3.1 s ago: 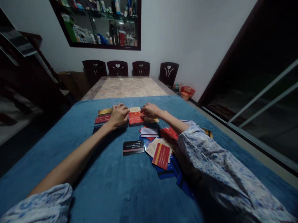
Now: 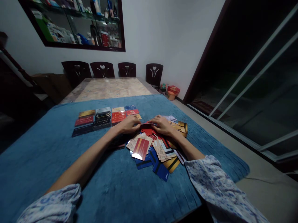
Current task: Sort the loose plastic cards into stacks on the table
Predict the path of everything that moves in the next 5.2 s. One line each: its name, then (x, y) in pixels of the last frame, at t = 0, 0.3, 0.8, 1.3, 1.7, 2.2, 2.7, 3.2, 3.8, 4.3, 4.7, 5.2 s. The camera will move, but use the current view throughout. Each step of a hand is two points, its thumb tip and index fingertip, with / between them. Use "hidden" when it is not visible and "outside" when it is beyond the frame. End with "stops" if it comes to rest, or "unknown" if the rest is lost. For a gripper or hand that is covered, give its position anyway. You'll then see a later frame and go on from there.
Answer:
red plastic card: (146, 126) (146, 123) (146, 122) (147, 122) (147, 123) (149, 124) (149, 124) (149, 124) (149, 123) (147, 122) (146, 121) (140, 114)
right hand: (152, 126)/(147, 124) (153, 123)/(148, 122) (153, 122)/(148, 117) (154, 124)/(148, 119) (154, 124)/(149, 120) (156, 123)/(149, 121) (157, 123)/(150, 121) (157, 123)/(150, 119) (156, 123)/(150, 119) (154, 125)/(148, 118) (152, 126)/(148, 116) (147, 118)/(143, 110)

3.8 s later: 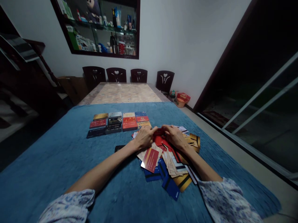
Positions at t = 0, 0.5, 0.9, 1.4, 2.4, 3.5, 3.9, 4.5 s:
red plastic card: (159, 131) (158, 131) (158, 129) (153, 121) (144, 116) (144, 117) (145, 117) (146, 119)
left hand: (151, 135)/(157, 131) (150, 132)/(156, 127) (150, 133)/(155, 126) (145, 125)/(148, 121) (137, 120)/(138, 119) stops
right hand: (167, 132)/(161, 128) (164, 134)/(159, 126) (162, 134)/(159, 124) (157, 126)/(154, 117) (150, 120)/(146, 117) (148, 119)/(146, 119) (149, 119)/(146, 119) (153, 119)/(148, 118)

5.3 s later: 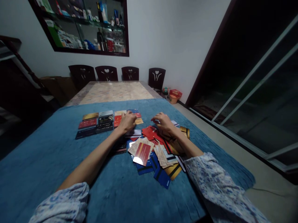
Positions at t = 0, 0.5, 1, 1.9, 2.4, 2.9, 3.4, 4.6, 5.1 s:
red plastic card: (149, 133) (149, 133) (151, 132) (150, 132) (150, 131) (151, 130) (150, 128) stops
left hand: (134, 121)/(136, 123) (144, 131)/(145, 133) (150, 137)/(146, 137) (149, 136)/(145, 139) (148, 135)/(145, 137) (146, 131)/(145, 134) (142, 128)/(148, 125) (142, 130)/(147, 123) (142, 132)/(146, 123)
right hand: (154, 121)/(150, 122) (153, 128)/(151, 128) (153, 131)/(150, 130) (154, 132)/(150, 131) (153, 131)/(150, 129) (156, 129)/(152, 128) (157, 127)/(152, 124) (156, 128)/(151, 122) (153, 130)/(151, 120)

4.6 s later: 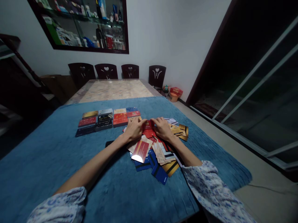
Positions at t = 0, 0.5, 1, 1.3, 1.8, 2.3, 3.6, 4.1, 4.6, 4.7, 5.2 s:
red plastic card: (148, 125) (147, 124) (146, 124) (144, 120) (137, 112) (134, 110) (134, 112) (134, 112) (136, 112) stops
left hand: (141, 128)/(146, 121) (141, 129)/(144, 121) (140, 129)/(143, 123) (138, 126)/(141, 119) (133, 117)/(134, 115) (131, 115)/(130, 115) unknown
right hand: (154, 126)/(150, 120) (152, 128)/(150, 118) (151, 129)/(149, 119) (151, 125)/(148, 116) (145, 116)/(144, 113) (140, 114)/(139, 111) (139, 115)/(137, 114) (140, 115)/(138, 114) (144, 113)/(140, 112) (147, 112)/(142, 111) (157, 116)/(153, 115)

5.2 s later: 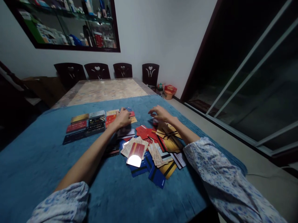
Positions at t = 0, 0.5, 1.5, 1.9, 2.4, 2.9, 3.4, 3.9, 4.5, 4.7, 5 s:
left hand: (129, 119)/(130, 120) (149, 125)/(153, 123) (162, 133)/(162, 133) (160, 133)/(159, 133) (159, 133)/(157, 135) (155, 127)/(159, 128) (156, 127)/(161, 123) (154, 128)/(158, 124) (155, 130)/(157, 126) stops
right hand: (152, 115)/(148, 115) (164, 120)/(160, 119) (172, 129)/(165, 128) (174, 131)/(164, 128) (169, 131)/(165, 129) (169, 124)/(165, 123) (169, 125)/(164, 121) (167, 129)/(162, 120) stops

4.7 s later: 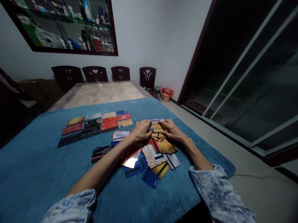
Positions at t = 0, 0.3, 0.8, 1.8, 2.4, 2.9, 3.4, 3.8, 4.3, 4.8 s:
gold plastic card: (156, 127) (155, 127) (151, 126) (132, 122) (126, 122) stops
left hand: (150, 132)/(151, 129) (150, 131)/(151, 127) (145, 131)/(146, 127) (126, 128)/(127, 125) (120, 127)/(121, 126) (120, 128)/(122, 125) stops
right hand: (160, 131)/(156, 122) (159, 131)/(155, 122) (154, 130)/(152, 123) (138, 126)/(134, 119) (132, 126)/(129, 119) (131, 125)/(128, 121) stops

